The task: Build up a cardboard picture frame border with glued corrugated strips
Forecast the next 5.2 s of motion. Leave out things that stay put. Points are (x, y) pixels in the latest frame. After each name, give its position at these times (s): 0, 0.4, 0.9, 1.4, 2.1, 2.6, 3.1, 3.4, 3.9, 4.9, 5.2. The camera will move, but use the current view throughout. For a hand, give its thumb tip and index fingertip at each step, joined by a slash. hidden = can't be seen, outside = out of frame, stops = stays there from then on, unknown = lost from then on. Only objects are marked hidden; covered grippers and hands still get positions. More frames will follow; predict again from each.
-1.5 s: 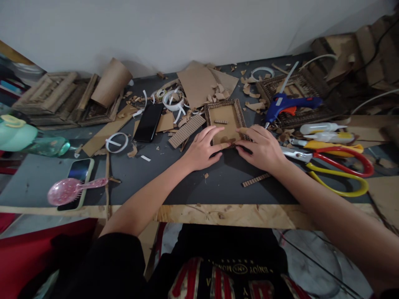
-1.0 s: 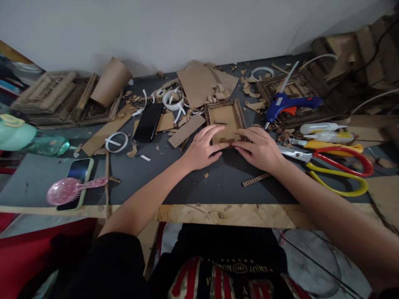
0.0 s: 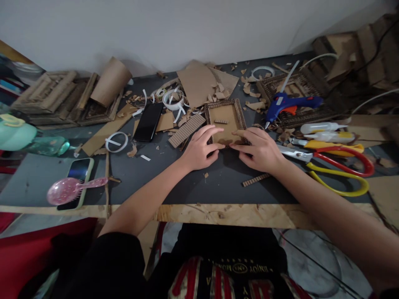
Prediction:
red and yellow scissors: (324, 166) (324, 166) (324, 166) (324, 166) (319, 161) (300, 166) (275, 172) (269, 175) (269, 177) (269, 174) (265, 174)
wide corrugated cardboard piece: (187, 130) (187, 130) (187, 130) (187, 130) (186, 131) (197, 130) (199, 134) (198, 138) stops
short corrugated offcut: (221, 122) (221, 122) (219, 122) (216, 98) hidden hidden hidden hidden hidden hidden hidden
left hand: (217, 149)/(223, 147) (220, 151)/(224, 148) (210, 128)/(215, 126) (212, 104)/(212, 100) (186, 142)/(179, 135) (206, 135)/(200, 133) (221, 144)/(216, 141) (223, 148)/(218, 147) (222, 150)/(218, 148) (212, 142)/(210, 144) (212, 144)/(209, 146)
right hand: (240, 149)/(228, 147) (240, 150)/(226, 147) (245, 144)/(232, 137) (248, 142)/(236, 136) (321, 162)/(317, 151) unknown

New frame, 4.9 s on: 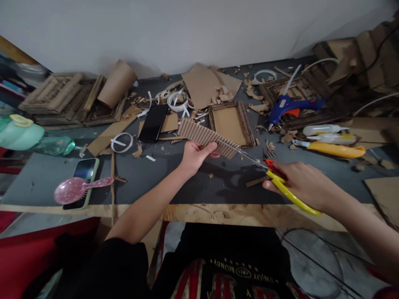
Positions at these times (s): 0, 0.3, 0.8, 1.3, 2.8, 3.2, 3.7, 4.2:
red and yellow scissors: (274, 174) (270, 174) (276, 176) (268, 175) (271, 174) (271, 174) (265, 174) (263, 173)
wide corrugated cardboard piece: (208, 137) (208, 139) (215, 143) (214, 146) (226, 151) (231, 159) stops
left hand: (219, 143)/(215, 145) (219, 144)/(214, 147) (220, 143)/(215, 142) (219, 146)/(214, 143) (217, 146)/(213, 146) (222, 152)/(218, 151) (223, 153)/(219, 154) (222, 154)/(219, 157)
right hand: (256, 179)/(276, 181) (251, 180)/(272, 183) (257, 180)/(280, 187) (253, 180)/(268, 180) (252, 179)/(272, 183) (252, 178)/(274, 180) (248, 181)/(270, 179) (244, 179)/(265, 177)

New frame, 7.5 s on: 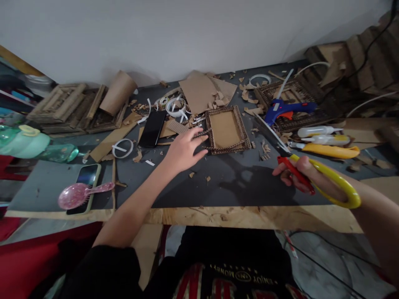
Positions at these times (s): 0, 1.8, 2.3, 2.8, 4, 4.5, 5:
red and yellow scissors: (298, 164) hidden hidden (256, 173) (271, 168) (310, 160) (308, 159)
thin curved corrugated strip: (227, 149) (225, 144) (212, 129) (225, 135) (221, 126) (223, 129) (235, 144)
left hand: (204, 149)/(206, 138) (210, 148)/(210, 151) (202, 140)/(204, 143) (213, 147)/(212, 154) (194, 138)/(194, 138) (221, 124)/(227, 123) (231, 145)/(230, 146)

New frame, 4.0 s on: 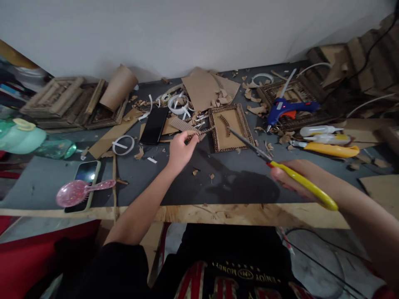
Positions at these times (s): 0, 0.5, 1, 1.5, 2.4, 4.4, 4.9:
red and yellow scissors: (277, 166) (312, 159) (312, 157) (312, 157) (312, 157) (311, 159) (311, 167)
thin curved corrugated strip: (226, 125) (227, 127) (239, 142) (233, 146) stops
left hand: (198, 136)/(198, 136) (225, 122)/(231, 121) (235, 143)/(234, 144) (228, 152)/(223, 147) (222, 148)/(221, 148) (240, 147)/(240, 152) (237, 148)/(239, 149)
right hand: (267, 169)/(284, 184) (305, 168)/(315, 156) (257, 146)/(250, 138) (249, 141)/(242, 143) (251, 145)/(242, 141) (323, 168)/(320, 158) (292, 171)/(308, 169)

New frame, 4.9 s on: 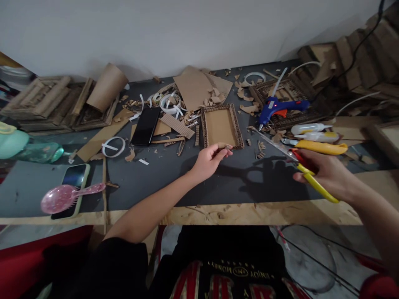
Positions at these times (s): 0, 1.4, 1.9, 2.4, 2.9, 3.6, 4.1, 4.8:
red and yellow scissors: (302, 165) (261, 167) (251, 94) (250, 83) (232, 72) (221, 91) stops
blue hot glue gun: (276, 106) (276, 106) (276, 106) (276, 106) (276, 106) (276, 106) (278, 106) (237, 115)
thin curved corrugated strip: (224, 147) (217, 145) (219, 143) (223, 147) (222, 145) (220, 146) (201, 134) (199, 133)
left hand: (229, 148)/(231, 149) (225, 144)/(225, 150) (226, 146)/(225, 142) (230, 149)/(230, 149) (229, 149)/(229, 148) (224, 149)/(227, 148) (203, 135)/(204, 129) (208, 137)/(205, 134)
right hand: (284, 170)/(299, 168) (251, 169)/(269, 173) (243, 100)/(265, 90) (255, 81)/(260, 81) (232, 80)/(239, 72) (248, 80)/(243, 73) (276, 118)/(282, 107) (239, 128)/(241, 114)

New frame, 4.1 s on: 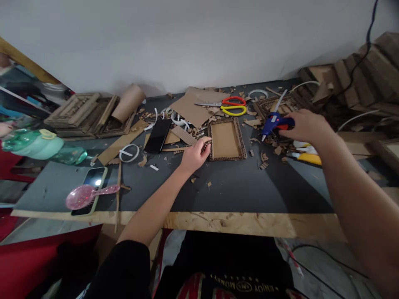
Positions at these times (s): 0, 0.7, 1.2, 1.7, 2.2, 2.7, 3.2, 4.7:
blue hot glue gun: (276, 122) (238, 131) (234, 138) (235, 138) (234, 139) (257, 128) (258, 132) (279, 114)
left hand: (209, 145)/(210, 139) (213, 147)/(210, 144) (216, 149)/(213, 145) stops
right hand: (277, 131)/(283, 122) (242, 139)/(244, 127) (243, 144)/(243, 133) (244, 144)/(242, 133) (245, 144)/(241, 133) (266, 135)/(264, 124) (270, 134)/(266, 128) (280, 130)/(303, 102)

